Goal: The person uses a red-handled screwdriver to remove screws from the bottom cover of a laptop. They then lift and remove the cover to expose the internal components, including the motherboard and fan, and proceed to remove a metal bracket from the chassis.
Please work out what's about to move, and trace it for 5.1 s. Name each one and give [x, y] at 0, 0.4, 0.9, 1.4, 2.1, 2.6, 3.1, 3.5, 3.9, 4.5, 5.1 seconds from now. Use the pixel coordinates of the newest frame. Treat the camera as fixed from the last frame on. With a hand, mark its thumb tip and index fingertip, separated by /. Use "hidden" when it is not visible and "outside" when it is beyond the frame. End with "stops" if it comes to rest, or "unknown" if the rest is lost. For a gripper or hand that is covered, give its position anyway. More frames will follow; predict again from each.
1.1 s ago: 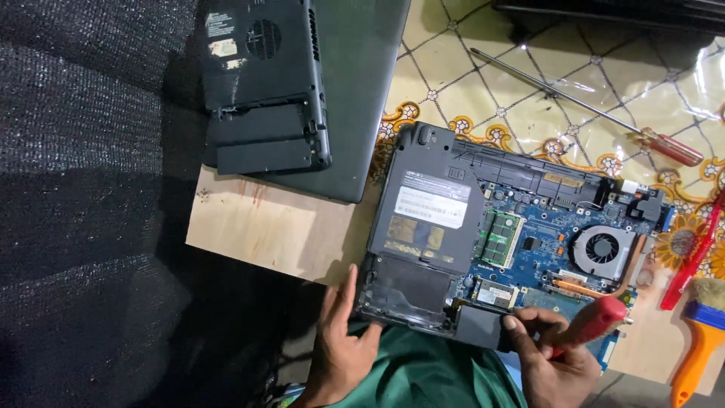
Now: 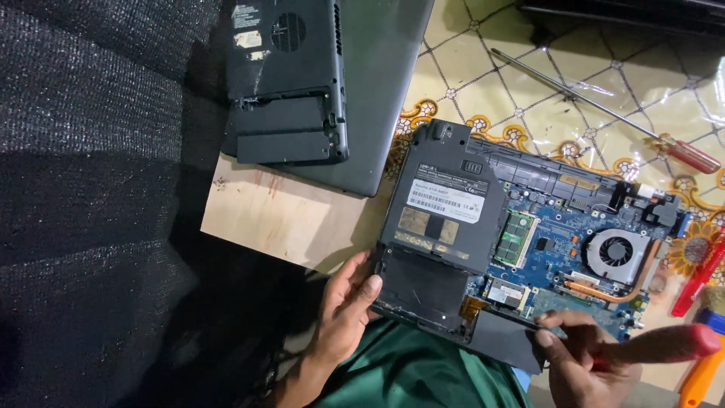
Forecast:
red-handled screwdriver: [646, 348] [654, 308] [714, 244] [700, 222] [408, 167] [359, 165] [379, 148] [419, 125] [671, 206] [614, 281] [585, 276]
black laptop bottom cover with white label: [434, 236] [447, 241] [523, 246] [515, 252] [444, 243] [428, 249] [419, 258] [443, 258] [495, 258] [462, 288] [448, 292]
left hand: [376, 281]/[376, 252] [385, 283]/[388, 250] [442, 273]/[450, 241] [458, 237]/[479, 253] [455, 274]/[454, 273] [444, 271]/[448, 264] [437, 296]/[460, 289] [438, 309]/[460, 294] [409, 296]/[414, 315] [565, 87]/[579, 97] [629, 72]/[625, 86]
right hand: [545, 336]/[584, 371] [561, 313]/[588, 344] [586, 260]/[647, 306] [557, 228]/[580, 254] [429, 214]/[432, 221] [397, 215]/[407, 213] [405, 206]/[414, 215] [433, 195]/[438, 212] [555, 232]/[573, 263] [533, 283]/[550, 310] [510, 280]/[522, 298]

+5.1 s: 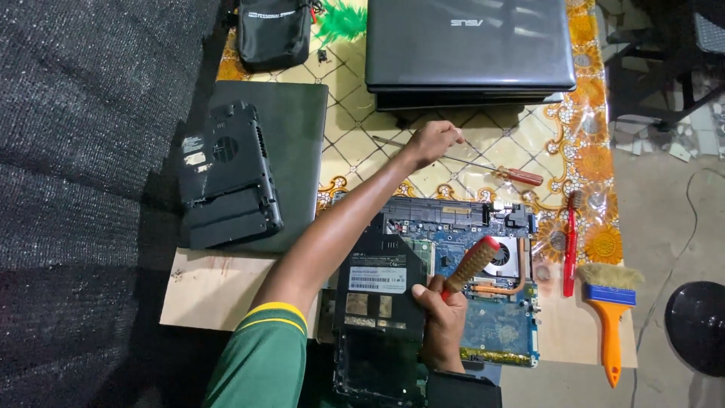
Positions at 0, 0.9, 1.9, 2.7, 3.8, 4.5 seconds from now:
red-handled screwdriver: [467, 270] [472, 261] [467, 223] [393, 198] [428, 244] [409, 191]
black laptop bottom cover with white label: [376, 312] [367, 305] [324, 286] [319, 298] [285, 277] [280, 264]
left hand: [458, 133]/[462, 142] [337, 303]/[344, 263] [307, 277]/[329, 278] [306, 291]/[325, 298] [316, 293]/[329, 275] [309, 275]/[344, 258]
right hand: [418, 288]/[433, 301] [421, 283]/[435, 300] [445, 244]/[439, 240] [397, 224]/[401, 228] [404, 274]/[406, 271] [410, 225]/[407, 211]

